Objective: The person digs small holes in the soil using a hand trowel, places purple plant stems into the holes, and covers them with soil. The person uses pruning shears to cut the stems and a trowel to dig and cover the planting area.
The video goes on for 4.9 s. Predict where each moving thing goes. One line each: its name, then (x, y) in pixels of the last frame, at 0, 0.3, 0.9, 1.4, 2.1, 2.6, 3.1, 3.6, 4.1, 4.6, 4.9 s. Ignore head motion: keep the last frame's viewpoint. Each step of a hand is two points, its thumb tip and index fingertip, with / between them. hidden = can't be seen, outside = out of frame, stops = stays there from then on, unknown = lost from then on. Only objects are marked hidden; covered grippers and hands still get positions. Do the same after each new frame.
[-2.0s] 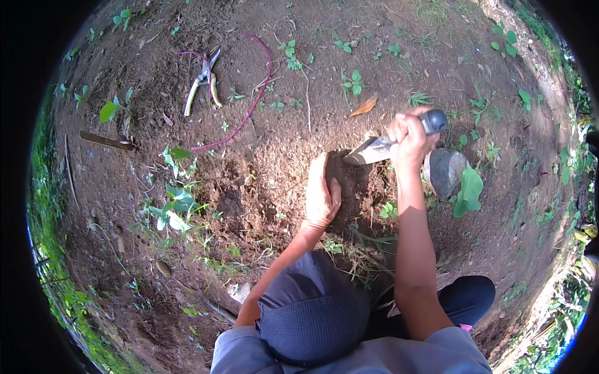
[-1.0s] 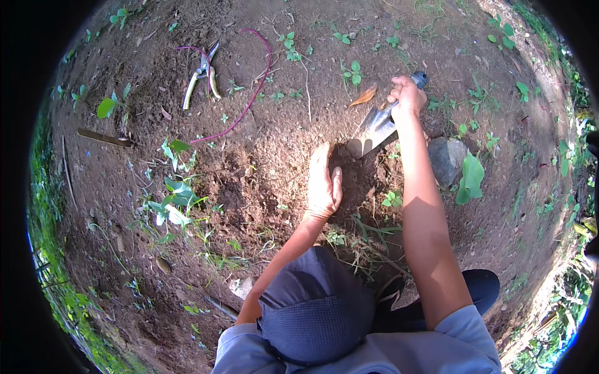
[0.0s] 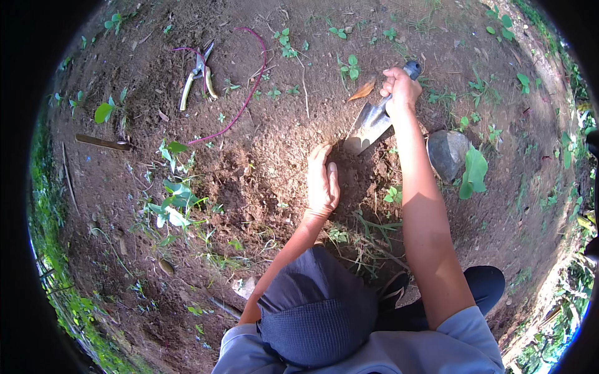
hand trowel with dark handle: (382, 109) (404, 180) (375, 99) (430, 164) (405, 183) (412, 153) (416, 139) (442, 130) (442, 124) (449, 133) (402, 119)
right hand: (391, 72)/(401, 78) (414, 181)/(432, 180) (379, 68)/(391, 73) (468, 175)/(497, 168) (419, 181)/(436, 180) (434, 140)/(439, 149) (449, 117)/(457, 121) (458, 113)/(463, 123) (473, 104)/(475, 115) (465, 113)/(473, 117) (414, 86)/(422, 93)

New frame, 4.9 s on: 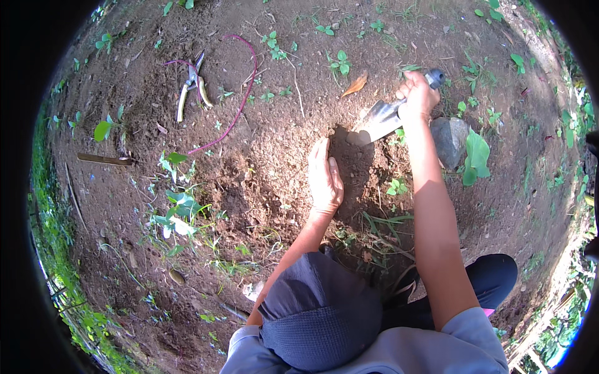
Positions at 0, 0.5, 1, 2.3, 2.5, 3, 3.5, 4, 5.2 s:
hand trowel with dark handle: (398, 109) (431, 126) (389, 125) (403, 180) (417, 143) (410, 136) (399, 135) (396, 137) (408, 123)
long curved purple stem: (249, 91) (249, 91) (249, 91) (249, 91) (249, 91) (249, 91) (253, 73) (292, 50) (306, 61)
short purple stem cuttings: (192, 68) (192, 68) (192, 68) (192, 68) (192, 68) (192, 68) (192, 68) (192, 68) (264, 60)
left hand: (332, 159)/(325, 139) (331, 160)/(325, 140) (332, 160)/(325, 139) (353, 159)/(352, 148) (357, 178)/(354, 166) (353, 181)/(354, 170) (236, 136)/(228, 116) (270, 83)/(264, 75) (291, 104)/(278, 96)
right hand: (407, 75)/(416, 81) (447, 101)/(464, 97) (403, 96)/(413, 100) (400, 184)/(427, 178) (431, 132)/(455, 131) (422, 128)/(437, 124) (406, 124)/(421, 121) (405, 120)/(418, 116) (403, 96)/(411, 100)

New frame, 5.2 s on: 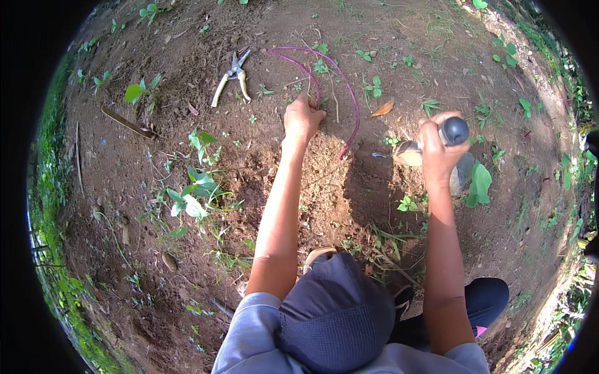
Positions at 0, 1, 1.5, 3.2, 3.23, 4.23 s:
hand trowel with dark handle: (426, 147) (421, 121) stops
pruning shears with cream handles: (233, 76) (286, 86) (401, 163) (326, 186) (325, 186) (325, 177)
short purple stem cuttings: (305, 70) (305, 82) (305, 82) (322, 120) (321, 120) (325, 133)
left hand: (321, 116)/(310, 106) (278, 111)/(286, 113) (381, 176)/(383, 181) (300, 160)/(299, 169) (300, 161)/(299, 171) (306, 177)/(302, 186)
right hand: (426, 123)/(432, 127) (365, 131)/(375, 112) (398, 167)/(391, 153) (320, 183)/(319, 198) (320, 181)/(318, 196) (319, 171)/(322, 190)

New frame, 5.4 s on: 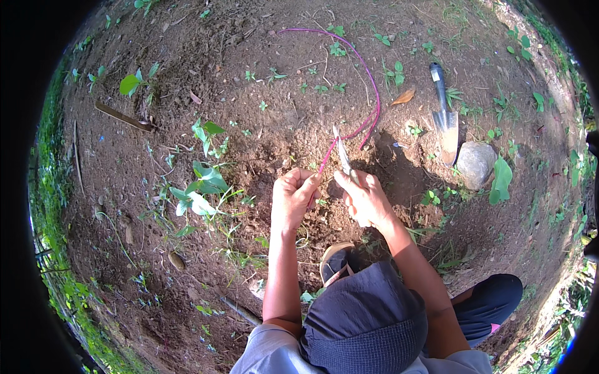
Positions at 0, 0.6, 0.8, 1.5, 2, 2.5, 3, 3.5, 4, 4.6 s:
pruning shears with cream handles: (347, 172) (367, 211) (356, 209) (369, 213) stops
short purple stem cuttings: (343, 138) (359, 118) (364, 116) (388, 139) (417, 156) (430, 163) (425, 166) (418, 169) (419, 175) (405, 160)
left hand: (318, 174)/(318, 182) (350, 122)/(346, 120) (352, 125)/(347, 123) (381, 154)/(380, 153) (397, 161)/(400, 170) (393, 160)/(403, 171) (410, 190)/(408, 185) (402, 188)/(399, 186) (403, 190)/(400, 188) (393, 180)/(393, 177)
right hand: (339, 175)/(339, 189) (359, 223)/(355, 210) (349, 225)/(368, 210) (408, 146)/(404, 136) (421, 143)/(415, 135) (437, 141)/(432, 135) (425, 151)/(421, 142) (422, 152)/(419, 138) (418, 161)/(421, 139) (429, 176)/(427, 147)

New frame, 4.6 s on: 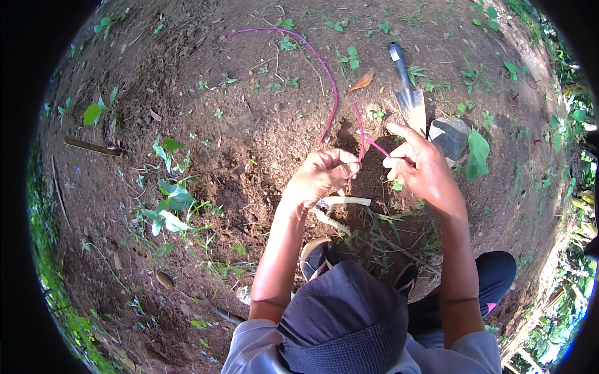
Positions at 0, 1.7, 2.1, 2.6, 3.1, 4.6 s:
hand trowel with dark handle: (407, 89) (407, 89) (407, 90) (467, 107) (406, 142) (430, 164)
short purple stem cuttings: (364, 147) (335, 125) (319, 117) (266, 124) (264, 124) (336, 122)
left hand: (358, 170)/(358, 166) (346, 130)/(345, 133) (329, 119)/(329, 123) (270, 120)/(273, 119) (270, 119)/(273, 117) (346, 131)/(343, 132)
right hand: (395, 160)/(390, 130) (373, 118)/(381, 105) (397, 80)/(409, 70) (468, 83)/(476, 81) (406, 122)/(423, 119) (440, 156)/(457, 152)

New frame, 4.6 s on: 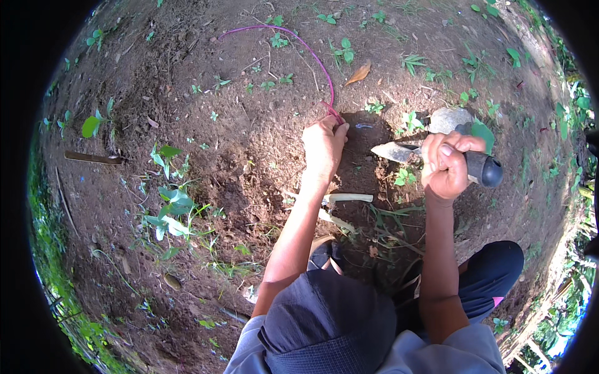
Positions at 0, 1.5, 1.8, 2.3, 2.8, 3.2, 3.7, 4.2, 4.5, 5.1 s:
hand trowel with dark handle: (431, 159) (403, 88) (423, 89) (456, 133) (441, 156) (424, 159) (432, 133) (374, 139) (373, 139) (368, 138)
short purple stem cuttings: (334, 117) (330, 133) (330, 133) (332, 130) (330, 129) (329, 128) (333, 137) stops
left hand: (345, 126)/(342, 127) (341, 134)/(339, 132) (341, 133)/(339, 131) (342, 134)/(340, 133) (342, 133)/(339, 133) (342, 132)/(337, 130) (350, 145)/(342, 132) (344, 150)/(341, 139) (342, 150)/(340, 143) (338, 150)/(336, 140)
right hand: (442, 149)/(460, 146) (421, 57)/(428, 66) (432, 68)/(438, 77) (491, 116)/(495, 116) (457, 124)/(469, 126) (446, 132)/(455, 137) (441, 107)/(457, 107) (362, 141)/(363, 133) (358, 145)/(361, 136) (357, 140)/(356, 132)

